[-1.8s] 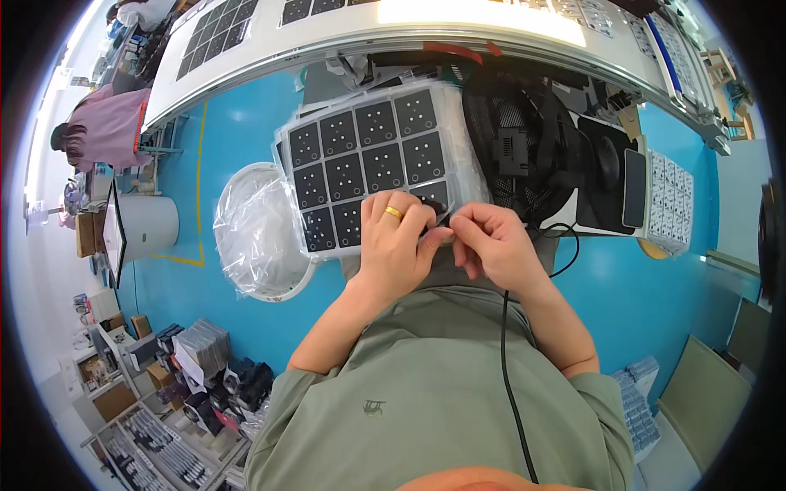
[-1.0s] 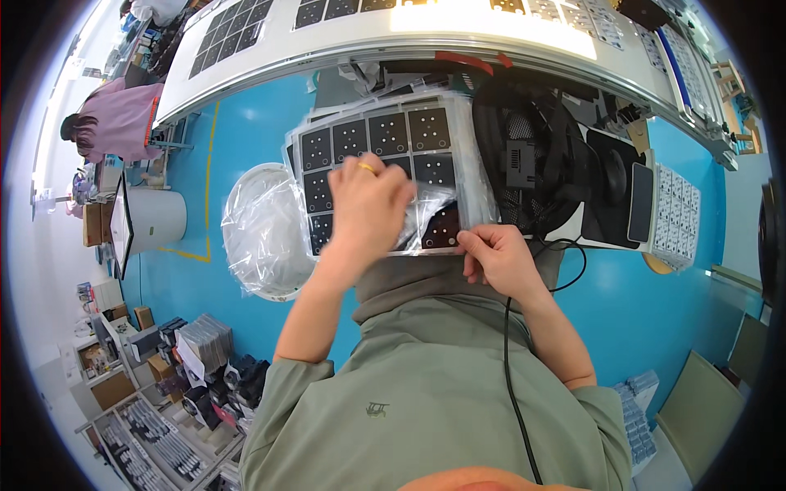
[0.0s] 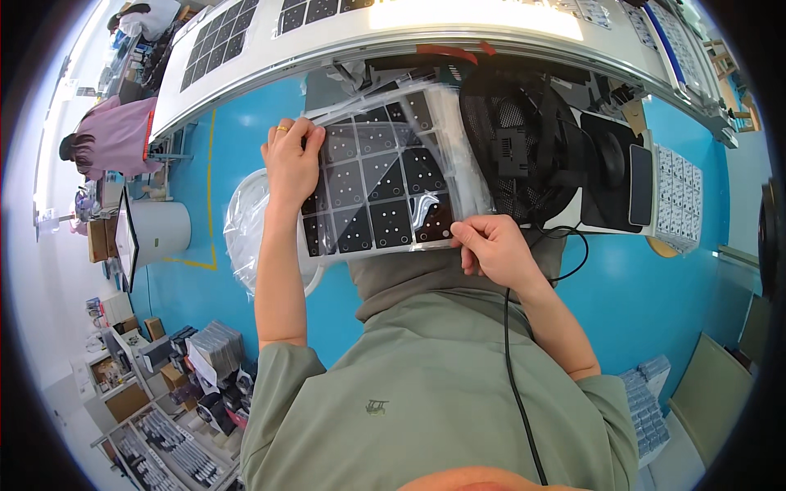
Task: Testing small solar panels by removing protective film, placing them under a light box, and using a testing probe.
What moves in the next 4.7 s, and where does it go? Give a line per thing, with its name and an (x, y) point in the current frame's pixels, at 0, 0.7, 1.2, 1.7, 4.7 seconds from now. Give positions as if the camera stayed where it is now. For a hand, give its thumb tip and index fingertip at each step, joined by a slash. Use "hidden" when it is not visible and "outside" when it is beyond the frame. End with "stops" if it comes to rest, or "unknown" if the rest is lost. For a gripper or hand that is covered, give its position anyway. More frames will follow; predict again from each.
clear protective film: (362, 172) (348, 162) (195, 208) (280, 228) hidden
sheet of twelve black panels: (367, 178) (367, 183) (363, 190) (363, 194) (346, 174)
left hand: (323, 131)/(317, 136) (274, 131)/(274, 135) (173, 233)/(177, 228) (269, 238)/(271, 236) (265, 225)/(268, 188)

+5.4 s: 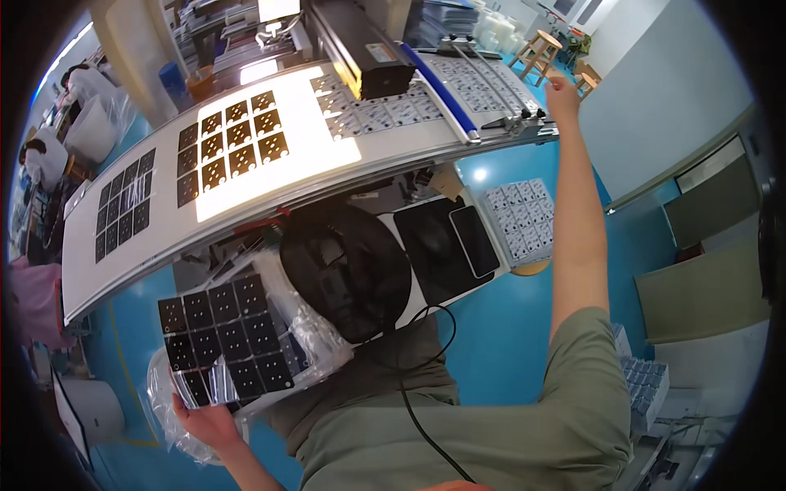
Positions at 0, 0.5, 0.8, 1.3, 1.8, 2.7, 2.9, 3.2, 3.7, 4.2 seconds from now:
sheet of twelve black panels: (224, 341) (221, 346) (221, 344) (224, 342) (224, 343) (186, 358) (88, 384) hidden (85, 267) (85, 254)
white patterned panel sheet: (476, 83) (484, 87) (486, 85) (609, 117) (535, 210) (535, 220) (525, 216) (517, 218) (515, 222) (511, 224)
left hand: (181, 394)/(181, 368) (180, 392)/(177, 367) (179, 389)/(176, 364) (181, 392)/(179, 365) (182, 389)/(185, 363) (141, 416)/(133, 388) unknown
right hand: (551, 84)/(556, 82) (510, 103)/(530, 101) (521, 97)/(536, 100) (622, 112)/(636, 106) (582, 220)/(591, 213) (555, 230)/(568, 225) (547, 218)/(555, 212) (518, 228)/(520, 221) (547, 234)/(549, 228) (557, 224)/(560, 221)

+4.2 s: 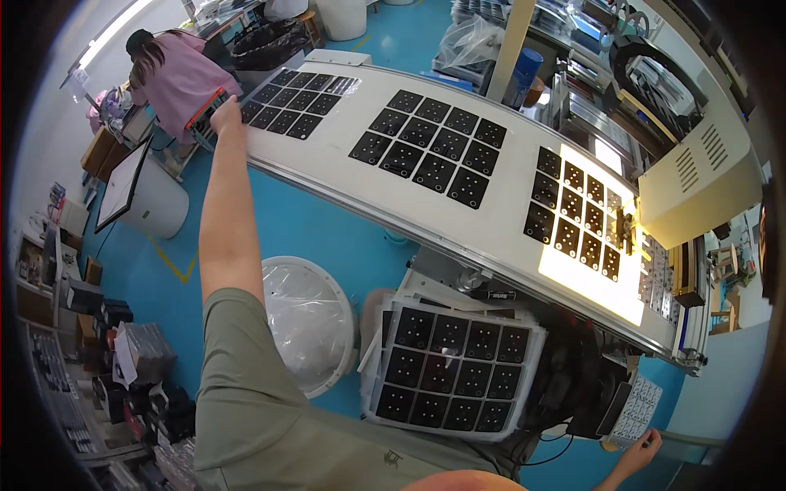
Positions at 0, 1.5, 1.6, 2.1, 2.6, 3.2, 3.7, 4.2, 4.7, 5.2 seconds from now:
sheet of twelve black panels: (295, 104) (300, 98) (318, 103) stops
left hand: (237, 96)/(236, 100) (275, 125)/(254, 119) (321, 133)/(297, 113) unknown
right hand: (655, 432)/(656, 430) (661, 424)/(665, 420) (681, 410)/(685, 405) (712, 325)/(720, 329) (702, 312)/(710, 329) (703, 312)/(709, 333) (705, 311)/(703, 339) stops

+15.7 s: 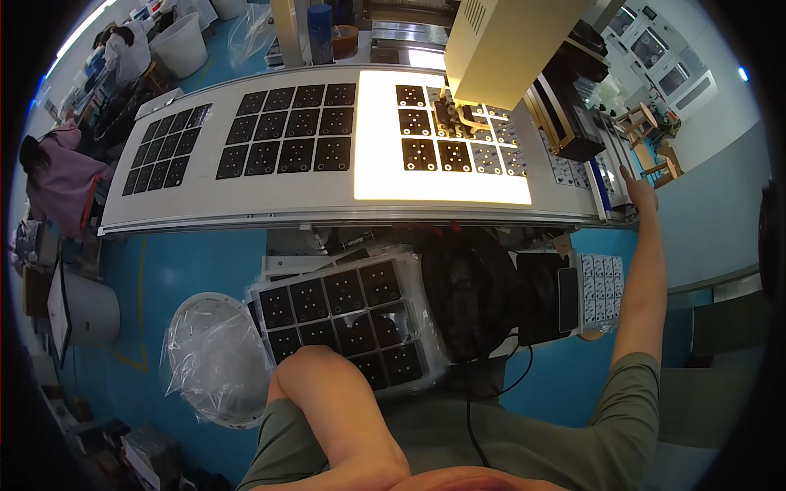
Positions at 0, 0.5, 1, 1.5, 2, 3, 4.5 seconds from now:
right hand: (624, 167)/(644, 188) (625, 167)/(644, 188) (625, 170)/(644, 190) (624, 165)/(636, 196) (625, 165)/(636, 195) (626, 167)/(637, 191) (648, 174)/(637, 184)

